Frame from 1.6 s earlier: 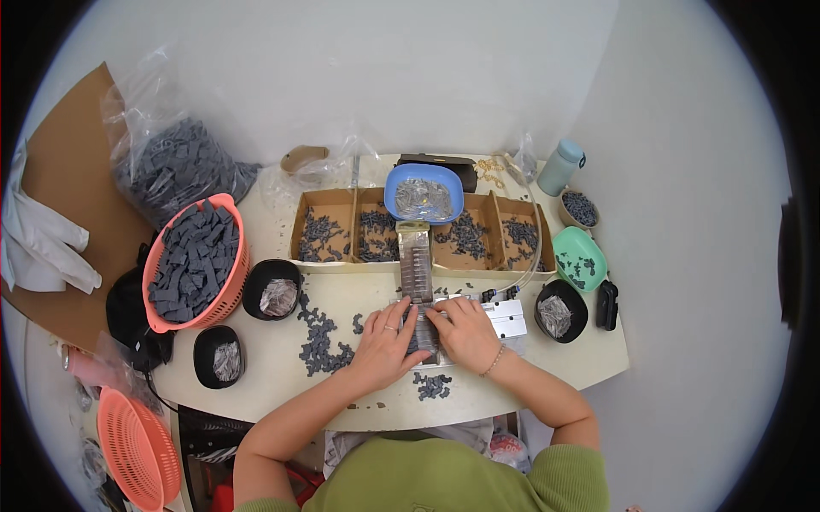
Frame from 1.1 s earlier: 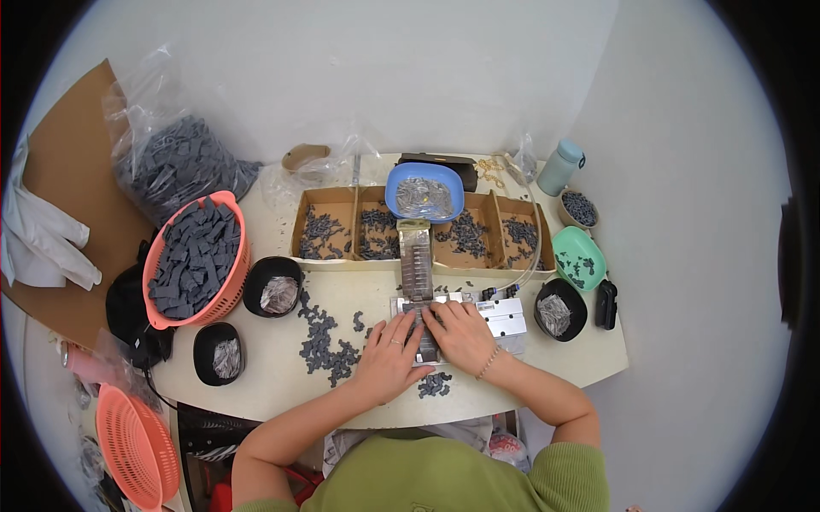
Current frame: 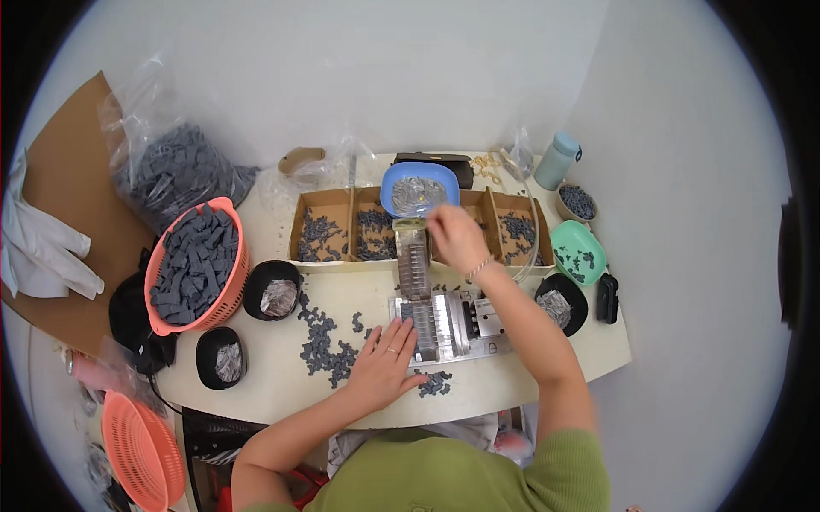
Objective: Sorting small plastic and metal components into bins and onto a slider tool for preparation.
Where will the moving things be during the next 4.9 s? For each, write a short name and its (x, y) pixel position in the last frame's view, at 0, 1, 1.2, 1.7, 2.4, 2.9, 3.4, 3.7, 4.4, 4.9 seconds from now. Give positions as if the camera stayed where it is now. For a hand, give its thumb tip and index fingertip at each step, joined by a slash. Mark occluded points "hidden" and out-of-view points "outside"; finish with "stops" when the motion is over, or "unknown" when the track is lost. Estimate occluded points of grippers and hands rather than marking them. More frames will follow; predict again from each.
hinged metal jig lid: (413, 260) (418, 329) (417, 328) (411, 258) stops
gray plastic link strip: (407, 314) hidden hidden (408, 323) (309, 258) hidden hidden hidden hidden hidden
left hand: (423, 376)/(410, 332) (381, 353)/(380, 327) (379, 356)/(379, 332) (404, 363)/(408, 346) (285, 248)/(284, 247) (327, 250)/(327, 246) (384, 309)/(388, 303) (403, 371)/(413, 357) (349, 249)/(352, 244) (362, 237)/(361, 237)
right hand: (428, 231)/(432, 224) (427, 388)/(414, 371) (428, 383)/(415, 369) (420, 255)/(423, 219) (498, 229)/(497, 230) (509, 228)/(506, 223) (472, 285)/(466, 277) (437, 332)/(429, 327) (426, 374)/(406, 357) (448, 331)/(432, 319)

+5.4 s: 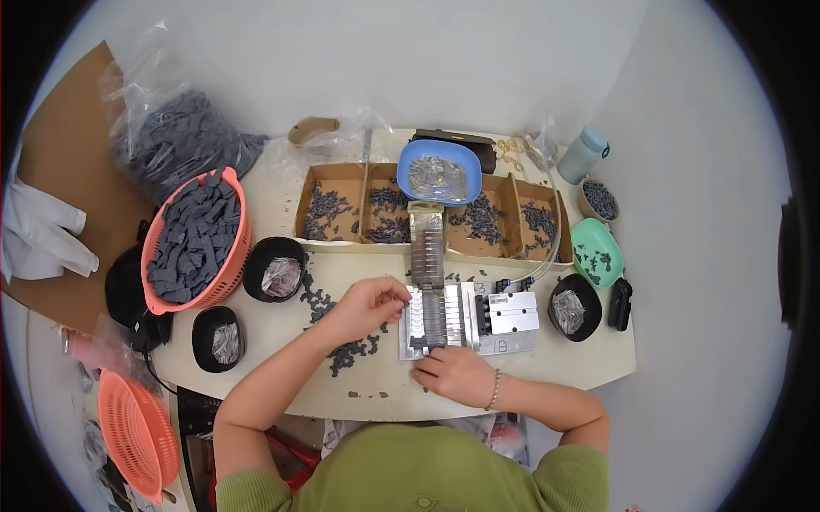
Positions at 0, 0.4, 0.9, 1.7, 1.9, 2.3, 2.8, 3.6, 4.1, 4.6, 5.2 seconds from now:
left hand: (399, 300)/(405, 299) (409, 335)/(417, 327) (402, 362)/(416, 343) (394, 327)/(398, 320) (409, 343)/(419, 330) (360, 308)/(366, 296) (377, 304)/(377, 297) (361, 315)/(372, 305) (360, 307)/(363, 305) (382, 307)/(386, 302) (408, 316)/(410, 303)
right hand: (431, 380)/(423, 374) (440, 351)/(434, 346) (430, 339)/(419, 329) (422, 303)/(414, 298) (432, 310)/(429, 305) (425, 338)/(422, 322) (395, 317)/(394, 311) (421, 326)/(422, 312) (406, 311)/(401, 307) (414, 316)/(419, 302) (597, 245)/(594, 239)

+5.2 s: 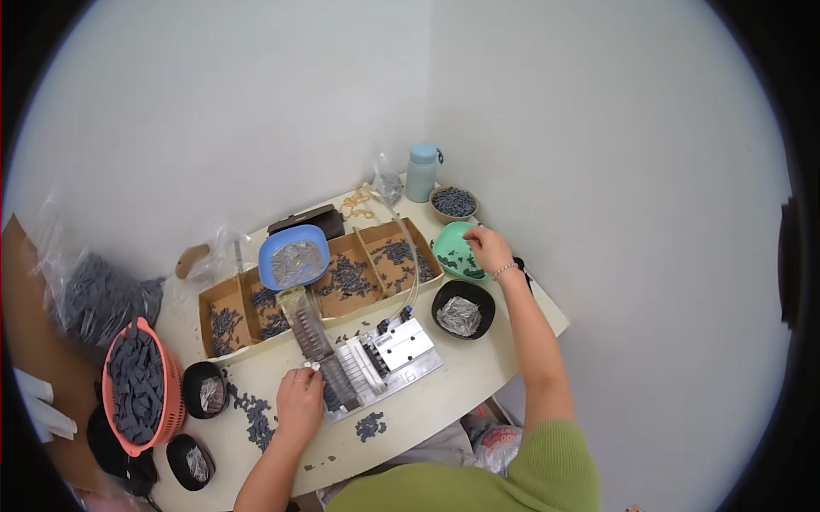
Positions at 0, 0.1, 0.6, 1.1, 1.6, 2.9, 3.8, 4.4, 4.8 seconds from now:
left hand: (323, 386)/(319, 375) (323, 386)/(319, 375) (267, 406)/(261, 393) (199, 456)/(194, 455) (189, 449)/(187, 453) (240, 400)/(241, 385) (204, 393)/(202, 393) (340, 396)/(339, 390) (345, 407)/(342, 392)
right hand: (467, 243)/(463, 239) (483, 246)/(478, 244) (461, 251)/(458, 247) (332, 367)/(329, 364) (416, 313)/(407, 307) (362, 394)/(353, 392) (296, 277)/(294, 270) (314, 256)/(317, 251) (338, 360)/(339, 355)

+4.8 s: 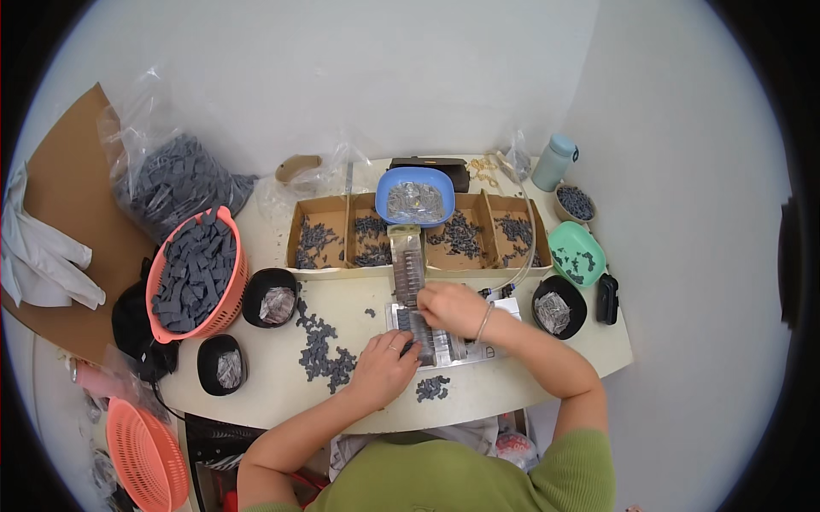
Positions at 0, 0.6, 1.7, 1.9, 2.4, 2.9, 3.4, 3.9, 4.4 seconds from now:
hinged metal jig lid: (407, 265) (407, 265) (407, 265) (407, 265) (407, 265) (407, 265) (410, 265) (416, 332) (416, 330)
left hand: (414, 361)/(418, 345) (421, 353)/(408, 315) (426, 373)/(418, 331) (422, 380)/(415, 339) (415, 370)/(407, 332) (414, 382)/(406, 342) (406, 356)/(394, 316) unknown
right hand: (426, 312)/(428, 308) (434, 330)/(430, 313) (430, 332)/(425, 309) (438, 343)/(428, 323) (436, 348)/(424, 326) (424, 307)/(428, 300) (414, 243)/(422, 219) (431, 390)/(417, 375) (429, 382)/(415, 371)

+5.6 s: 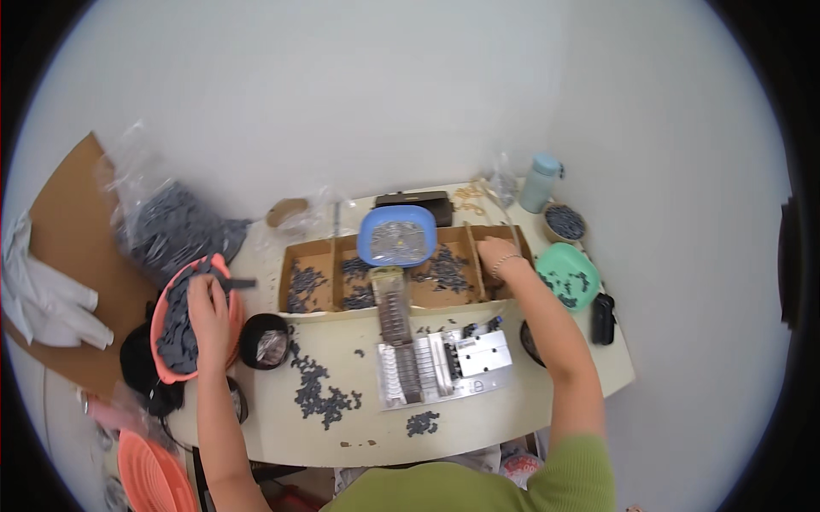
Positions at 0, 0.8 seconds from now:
gray plastic link strip: (234, 283) (246, 262)
left hand: (222, 283)/(220, 282) (333, 285)/(332, 276)
right hand: (487, 255)/(484, 254) (509, 281)/(505, 273)

